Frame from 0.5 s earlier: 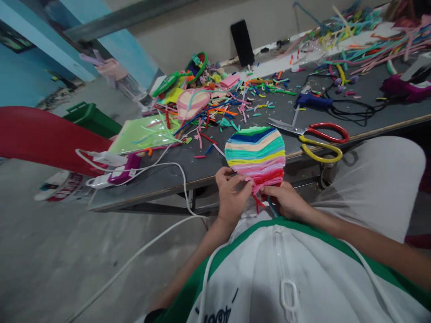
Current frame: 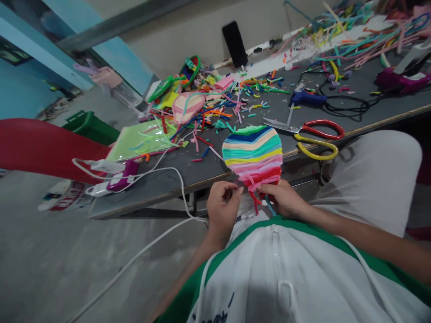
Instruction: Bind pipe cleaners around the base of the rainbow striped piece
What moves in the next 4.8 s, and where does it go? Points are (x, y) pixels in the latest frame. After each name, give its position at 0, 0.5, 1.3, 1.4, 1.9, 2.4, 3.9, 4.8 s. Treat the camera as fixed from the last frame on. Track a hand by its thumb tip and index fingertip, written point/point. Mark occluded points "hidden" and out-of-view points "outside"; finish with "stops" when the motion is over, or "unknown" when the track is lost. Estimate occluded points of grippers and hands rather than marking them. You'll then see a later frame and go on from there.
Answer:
left hand: (242, 190)/(239, 188) (252, 194)/(254, 192) (251, 192)/(251, 191) (252, 191)/(250, 192) (255, 195)/(250, 193) (252, 194)/(250, 189) (252, 194)/(242, 184) (251, 198)/(250, 193)

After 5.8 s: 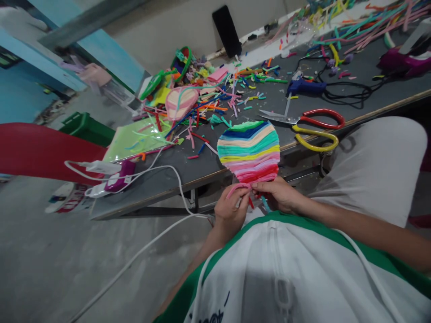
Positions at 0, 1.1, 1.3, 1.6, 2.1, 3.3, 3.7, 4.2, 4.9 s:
left hand: (247, 196)/(251, 192) (237, 178)/(235, 178) (242, 185)/(239, 178) (242, 185)/(241, 181) (237, 183)/(237, 184) (252, 192)/(251, 186) (254, 190)/(255, 187) (262, 183)/(269, 180) (265, 185)/(267, 177)
right hand: (254, 185)/(253, 188) (255, 189)/(253, 184) (255, 189)/(254, 185) (260, 172)/(253, 181) (255, 182)/(253, 185) (263, 171)/(258, 180) (262, 172)/(257, 180) (282, 170)/(278, 181) (272, 180)/(272, 182)

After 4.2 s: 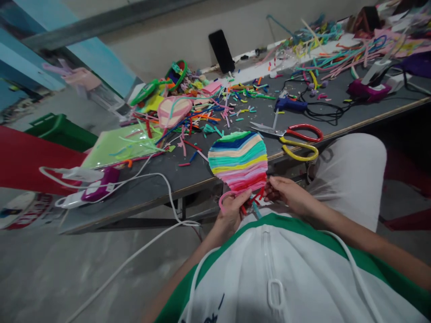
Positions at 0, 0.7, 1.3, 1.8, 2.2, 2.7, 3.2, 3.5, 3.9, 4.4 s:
left hand: (252, 190)/(258, 187) (255, 192)/(256, 184) (253, 190)/(256, 184) (239, 192)/(245, 195) (251, 196)/(248, 185) (244, 195)/(246, 196) (245, 197)/(246, 196) (245, 197)/(245, 195) (243, 194)/(242, 196) (248, 200)/(247, 196)
right hand: (270, 178)/(266, 188) (261, 187)/(261, 189) (259, 184)/(260, 188) (261, 183)/(260, 186) (256, 185)/(257, 188) stops

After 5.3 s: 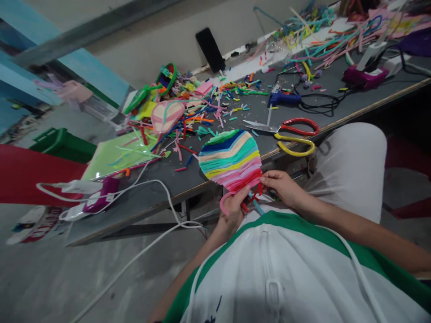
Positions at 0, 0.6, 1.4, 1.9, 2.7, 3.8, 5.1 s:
rainbow striped pipe cleaner piece: (232, 161) (231, 161) (198, 155) (196, 157) (229, 165) (224, 165) (221, 166)
left hand: (250, 187)/(253, 184) (248, 186)/(251, 189) (207, 188)/(208, 194) (212, 194)/(214, 204) (237, 193)/(238, 196) (236, 193)/(238, 197) (247, 195)/(248, 189)
right hand: (260, 179)/(260, 184) (259, 178)/(259, 185) (262, 178)/(258, 177) (258, 187)/(254, 184) (252, 184)/(254, 190) (247, 185)/(248, 186) (248, 187)/(251, 186)

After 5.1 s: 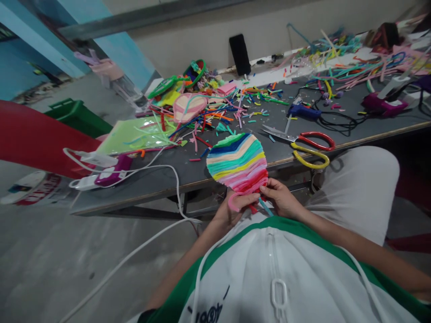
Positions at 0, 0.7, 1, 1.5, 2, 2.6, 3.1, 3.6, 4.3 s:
left hand: (259, 195)/(260, 190) (256, 192)/(257, 196) (259, 193)/(260, 192) (257, 190)/(258, 195) (257, 191)/(259, 190) (249, 204)/(251, 197) (253, 196)/(251, 195) (251, 192)/(249, 193) (250, 187)/(251, 187)

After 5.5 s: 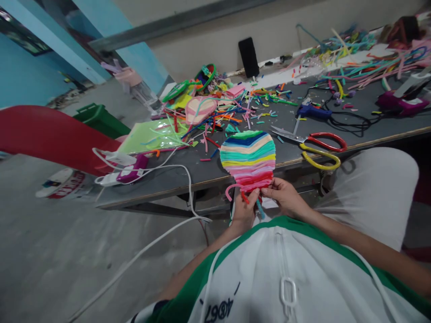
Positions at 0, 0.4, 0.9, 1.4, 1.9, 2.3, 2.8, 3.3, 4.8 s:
left hand: (259, 190)/(260, 188) (260, 203)/(257, 194) (245, 192)/(244, 193) (246, 197)/(242, 191) (251, 192)/(245, 192) (257, 192)/(255, 187) (255, 191)/(253, 187) (255, 191)/(255, 187) (254, 185)/(258, 184)
right hand: (263, 190)/(263, 186) (264, 187)/(264, 187) (264, 186)/(264, 186) (264, 187)/(265, 187) (263, 187)/(263, 187) (262, 188)/(262, 188) (263, 194)/(263, 195) (260, 191)/(261, 195) (265, 178)/(268, 180)

